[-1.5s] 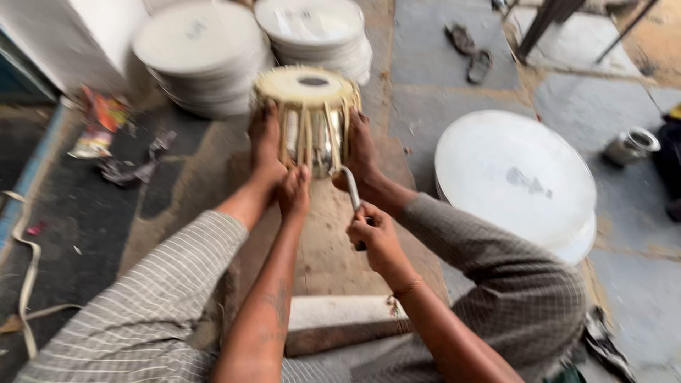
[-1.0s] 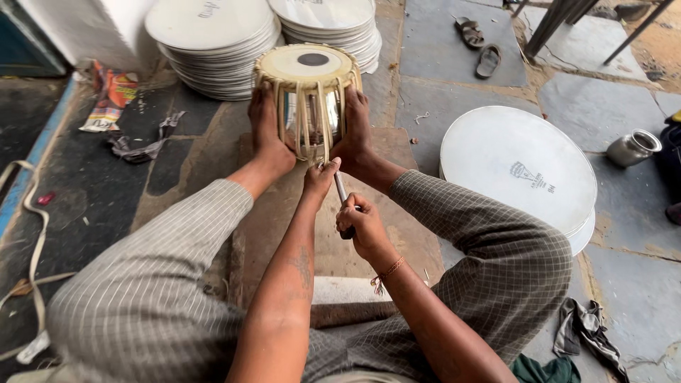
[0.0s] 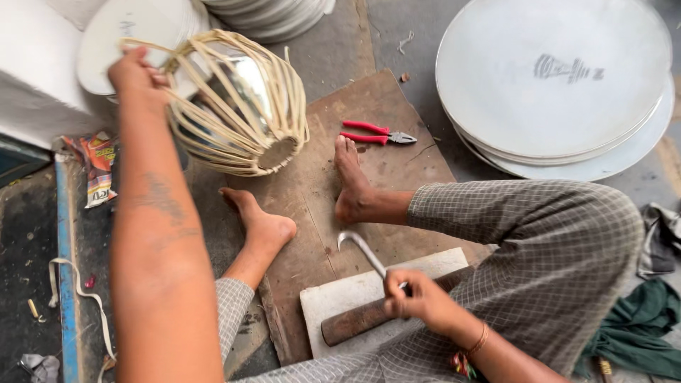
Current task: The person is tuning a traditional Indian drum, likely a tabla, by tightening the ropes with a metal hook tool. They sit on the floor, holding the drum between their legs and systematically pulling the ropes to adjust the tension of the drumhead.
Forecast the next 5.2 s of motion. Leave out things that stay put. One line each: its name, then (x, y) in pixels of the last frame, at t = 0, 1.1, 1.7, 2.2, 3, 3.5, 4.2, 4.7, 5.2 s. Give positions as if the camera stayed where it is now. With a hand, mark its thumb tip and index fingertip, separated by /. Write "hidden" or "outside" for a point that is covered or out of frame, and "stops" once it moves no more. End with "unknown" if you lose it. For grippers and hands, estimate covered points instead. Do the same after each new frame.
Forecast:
steel tabla drum with rawhide lacing: (236, 103) (253, 103) (268, 142) (262, 148) (253, 135) (244, 127) (252, 123) (239, 118) (245, 109)
metal hook tool: (375, 262) (373, 260) (324, 162) (321, 199) (321, 216) (310, 213) (313, 147) (318, 173) (323, 210)
left hand: (143, 47)/(139, 60) (195, 100)/(216, 104) (296, 216)/(303, 220) (309, 230)/(313, 228) (293, 150)/(302, 161) (291, 136)/(280, 137) (266, 151)/(274, 157) (271, 160)/(270, 162) (324, 165)/(323, 183)
right hand: (385, 310)/(402, 303) (368, 300)/(388, 296) (323, 210)/(326, 207) (324, 228)/(340, 234) (317, 231)/(326, 242) (309, 235)/(321, 244) (303, 184)/(315, 184) (317, 186)/(329, 194) (331, 228)/(343, 236)

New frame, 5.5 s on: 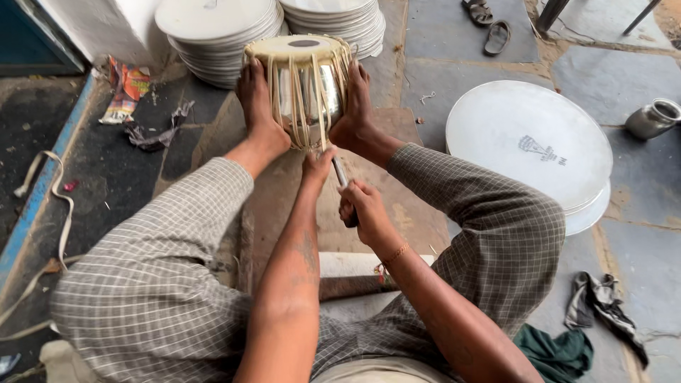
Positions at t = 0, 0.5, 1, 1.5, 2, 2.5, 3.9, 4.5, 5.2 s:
steel tabla drum with rawhide lacing: (301, 90) (303, 94) (304, 96) (302, 110) (306, 129) (307, 107) (306, 91) (303, 96) (296, 107)
metal hook tool: (343, 181) (331, 188) (328, 144) (348, 194) (338, 202) (336, 189) (346, 184) (337, 140) (335, 205)
left hand: (336, 161)/(332, 169) (328, 123)/(326, 136) (302, 140)/(299, 151) (340, 135)/(338, 155) (333, 137)/(328, 140) (268, 69)/(278, 67) (317, 136)/(301, 116) (306, 140)/(262, 87) (309, 124)/(313, 138)
right hand: (344, 199)/(351, 210) (321, 225)/(338, 228) (304, 174)/(309, 176) (337, 228)/(347, 229) (334, 228)/(346, 229) (329, 215)/(341, 217) (350, 208)/(361, 207) (322, 168)/(330, 168) (328, 240)/(340, 235)

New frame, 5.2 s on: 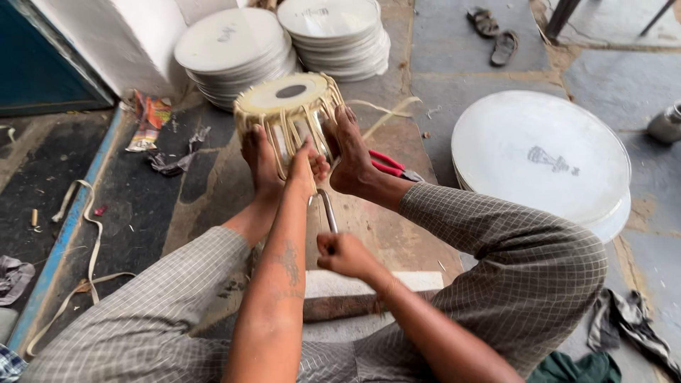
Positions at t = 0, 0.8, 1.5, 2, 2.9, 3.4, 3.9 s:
steel tabla drum with rawhide lacing: (292, 124) (295, 96) (295, 99) (288, 110) (331, 113) (336, 65) (336, 66)
metal hook tool: (331, 218) (329, 187) (336, 168) (338, 202) (389, 201) (403, 124) (405, 124)
left hand: (308, 140)/(313, 153) (317, 138)/(310, 137) (306, 135)/(257, 77) (286, 121)/(251, 84) (330, 117)/(308, 82) (326, 39)/(310, 31) (321, 39)/(304, 35)
right hand: (325, 254)/(336, 248) (330, 230)/(340, 227) (336, 200)/(340, 201) (340, 228)/(351, 228) (400, 220)/(413, 218) (432, 145)/(445, 151) (434, 147)/(448, 153)

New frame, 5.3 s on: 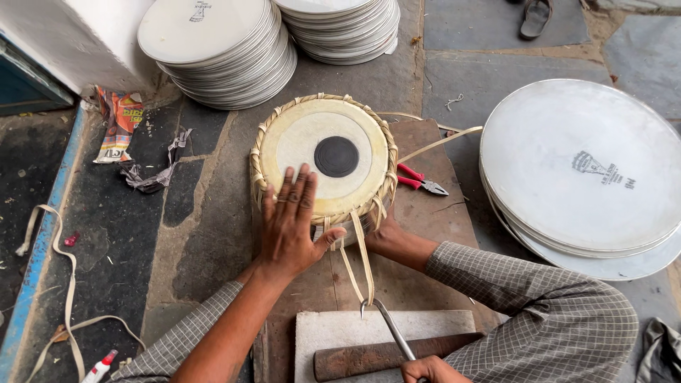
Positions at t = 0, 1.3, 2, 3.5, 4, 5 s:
steel tabla drum with rawhide lacing: (323, 170) (321, 166) (312, 163) (314, 185) (303, 163) (306, 149)
metal hook tool: (397, 337) (391, 326) (378, 314) (356, 253) (362, 280) (350, 261)
left hand: (339, 229)/(310, 172) (315, 209)/(295, 156) (366, 272)/(360, 273) (326, 254)/(329, 259) (337, 176)/(336, 189) (330, 170)/(324, 171)
right hand: (400, 381)/(424, 380) (334, 234)/(334, 195) (390, 367)/(404, 361) (348, 256)/(360, 272) (351, 308)/(367, 318) (346, 295)/(359, 305)

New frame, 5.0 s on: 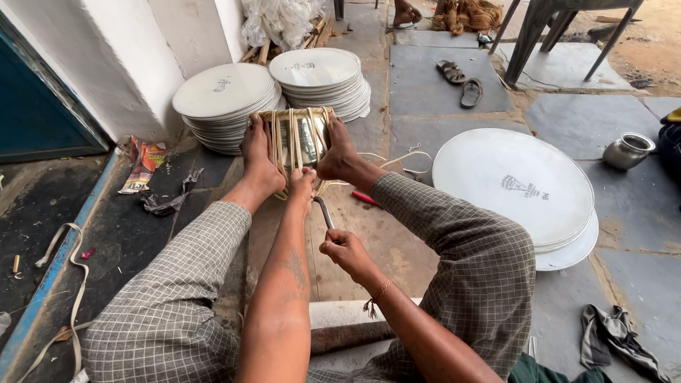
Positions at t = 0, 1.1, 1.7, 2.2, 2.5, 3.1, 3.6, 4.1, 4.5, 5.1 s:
steel tabla drum with rawhide lacing: (297, 147) (294, 145) (298, 158) (298, 148) (296, 149) (299, 165) (305, 165) (298, 148) (296, 138) (296, 149)
metal hook tool: (328, 221) (341, 208) (347, 247) (337, 170) (331, 192) (348, 251) (340, 236) (335, 224) (345, 167) (349, 197)
left hand: (316, 174)/(311, 174) (301, 213)/(296, 204) (331, 228)/(327, 229) (252, 149)/(264, 148) (253, 154)/(264, 153) (290, 200)/(254, 159) (284, 149)/(271, 134) (299, 159)/(270, 125) (290, 140)/(265, 122) (312, 209)/(308, 205)
right hand: (325, 249)/(335, 256) (340, 230)/(349, 239) (351, 259)/(362, 266) (315, 211)/(321, 208) (314, 218)/(323, 221) (342, 283)/(352, 280) (332, 261)/(343, 260) (333, 259)/(343, 259) (329, 197)/(335, 198) (345, 217)/(354, 220)

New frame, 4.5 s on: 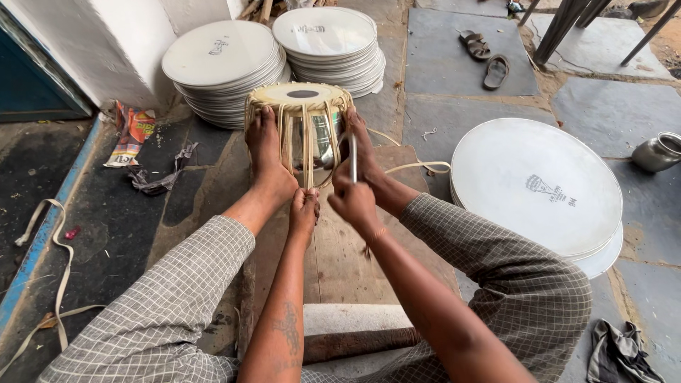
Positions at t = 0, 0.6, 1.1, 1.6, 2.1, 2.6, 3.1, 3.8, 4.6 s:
steel tabla drum with rawhide lacing: (300, 133) (299, 140) (301, 142) (302, 136) (299, 152) (298, 134) (301, 137) (302, 187) (301, 131)
metal hook tool: (353, 165) (357, 203) (350, 233) (353, 244) (351, 253) (341, 186) (338, 188) (349, 286) (331, 218)
left hand: (293, 136)/(264, 112) (313, 205)/(309, 200) (344, 212)/(335, 207) (337, 213)/(332, 211) (321, 187)/(325, 188) (318, 200)/(312, 208) (316, 199)/(313, 204) (333, 200)/(331, 207) (321, 159)/(311, 157)
right hand: (334, 198)/(340, 199) (352, 225)/(361, 229) (354, 267)/(365, 269) (365, 267)/(375, 270) (349, 288)/(364, 289) (322, 221)/(324, 217) (319, 227)/(327, 226) (339, 313)/(348, 313) (325, 256)/(337, 256)

